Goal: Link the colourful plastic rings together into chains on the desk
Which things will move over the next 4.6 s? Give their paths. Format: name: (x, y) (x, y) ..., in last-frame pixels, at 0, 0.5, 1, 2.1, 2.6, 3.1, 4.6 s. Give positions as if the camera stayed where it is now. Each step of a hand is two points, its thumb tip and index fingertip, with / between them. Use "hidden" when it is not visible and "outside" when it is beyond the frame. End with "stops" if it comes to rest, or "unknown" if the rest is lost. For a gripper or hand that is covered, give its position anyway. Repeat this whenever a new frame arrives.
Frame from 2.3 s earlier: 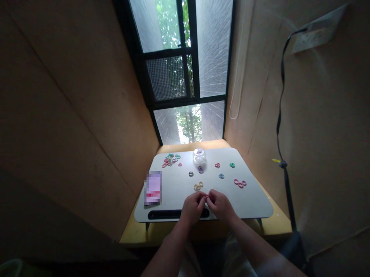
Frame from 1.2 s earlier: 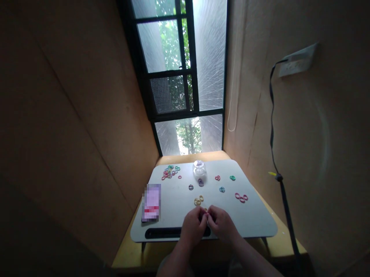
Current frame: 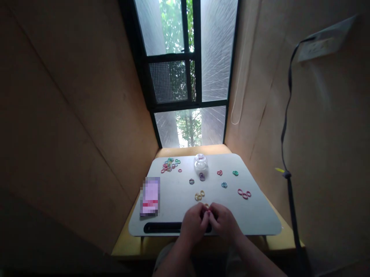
red plastic ring: (208, 210) (209, 211) (208, 210) (205, 205) (183, 197) (188, 196) (184, 195)
left hand: (206, 212)/(208, 215) (206, 209)/(207, 211) (206, 209)/(207, 211) (206, 205)/(205, 208) (183, 195)/(182, 197) (191, 196)/(189, 191) (186, 198)/(185, 192)

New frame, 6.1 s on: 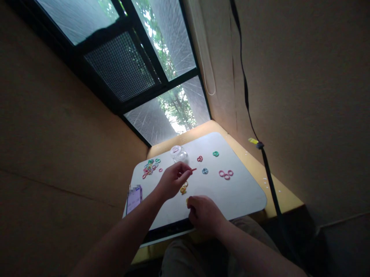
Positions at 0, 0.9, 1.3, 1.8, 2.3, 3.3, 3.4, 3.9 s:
red plastic ring: (194, 169) (202, 159) stops
pink plastic ring: (161, 170) (161, 170) (161, 170) (159, 168) (164, 181) (190, 202) stops
left hand: (192, 172)/(190, 173) (194, 161)/(196, 159) (154, 181)/(155, 178) (160, 173)/(162, 175) (159, 190)/(162, 187) (184, 210)/(186, 209) (184, 210)/(187, 208) (186, 207)/(187, 209)
right hand: (195, 211)/(189, 209) (194, 210)/(192, 210) (193, 209)/(190, 210) (193, 209)/(189, 210) (193, 210)/(189, 211) (188, 208)/(190, 212) stops

